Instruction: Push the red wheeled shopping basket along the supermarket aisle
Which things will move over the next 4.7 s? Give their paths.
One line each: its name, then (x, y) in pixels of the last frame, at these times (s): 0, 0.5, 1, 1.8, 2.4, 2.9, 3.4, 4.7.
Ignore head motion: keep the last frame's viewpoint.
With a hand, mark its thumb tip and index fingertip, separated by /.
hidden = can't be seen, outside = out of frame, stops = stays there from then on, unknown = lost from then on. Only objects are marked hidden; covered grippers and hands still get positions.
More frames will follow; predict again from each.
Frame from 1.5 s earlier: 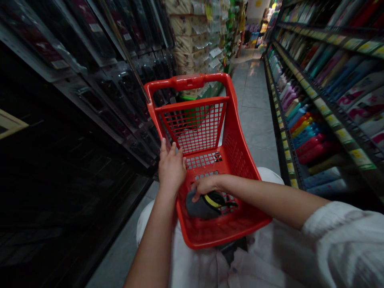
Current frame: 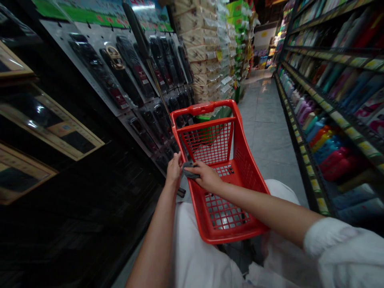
red wheeled shopping basket: (217, 171) (217, 172) (218, 173) (217, 168) (216, 165) stops
dark grey and yellow cleaning cloth: (192, 171) (198, 194) (211, 235) (242, 233) (238, 197) (200, 196) (197, 199) (211, 214)
left hand: (176, 153)/(183, 151) (183, 154)/(185, 151) (188, 162)/(182, 150) (190, 159)/(184, 145) (188, 158)/(182, 145) (185, 158)/(182, 144) stops
right hand: (194, 178)/(184, 171) (202, 202)/(187, 196) (219, 243)/(205, 250) (247, 222)/(242, 241) (243, 195)/(240, 206) (196, 195)/(194, 184) (201, 209)/(195, 208) (210, 219)/(203, 222)

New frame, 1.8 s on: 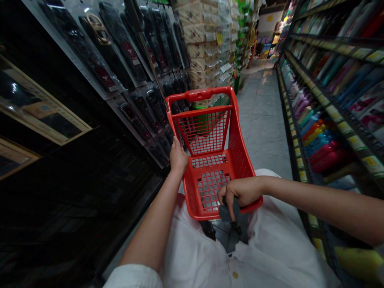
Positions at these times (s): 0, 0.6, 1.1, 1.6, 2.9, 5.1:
red wheeled shopping basket: (210, 158) (210, 155) (207, 155) (207, 154) (208, 154) (218, 153)
dark grey and yellow cleaning cloth: (230, 218) (228, 185) (192, 185) (189, 187) (201, 201) (218, 155)
left hand: (183, 149)/(177, 134) (181, 147)/(175, 133) (178, 147)/(175, 132) (178, 145)/(174, 131) (178, 145)/(175, 131) (190, 141)/(188, 126)
right hand: (235, 209)/(229, 225) (233, 183)/(229, 194) (188, 184)/(187, 173) (192, 197)/(186, 195) (200, 205)/(194, 208) (217, 158)/(217, 159)

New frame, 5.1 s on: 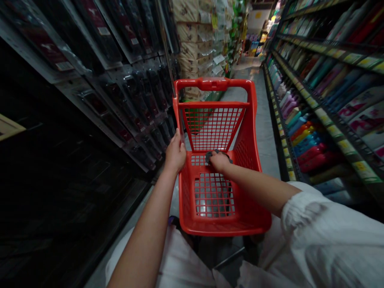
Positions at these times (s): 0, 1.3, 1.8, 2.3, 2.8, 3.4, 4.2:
red wheeled shopping basket: (217, 160) (217, 162) (218, 162) (218, 160) (219, 160) (215, 163) (208, 163)
dark grey and yellow cleaning cloth: (215, 159) hidden (235, 214) (218, 218) (238, 222) (238, 198) (237, 174)
left hand: (183, 145)/(181, 127) (184, 147)/(182, 128) (184, 147)/(182, 128) (184, 146)/(180, 128) (184, 146)/(180, 128) (180, 149)/(176, 132) (206, 170)/(204, 159)

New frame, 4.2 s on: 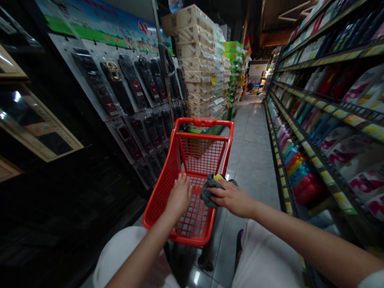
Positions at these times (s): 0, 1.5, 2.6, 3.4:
red wheeled shopping basket: (192, 180) (200, 175) (203, 175) (199, 175)
dark grey and yellow cleaning cloth: (214, 191) (226, 170) (272, 143) (266, 141)
left hand: (190, 185)/(191, 177) (177, 203)/(175, 211) (228, 172)/(224, 181) (229, 172)/(225, 181)
right hand: (217, 196)/(209, 198) (227, 178)/(219, 176) (270, 144)/(269, 138) (265, 140)/(265, 140)

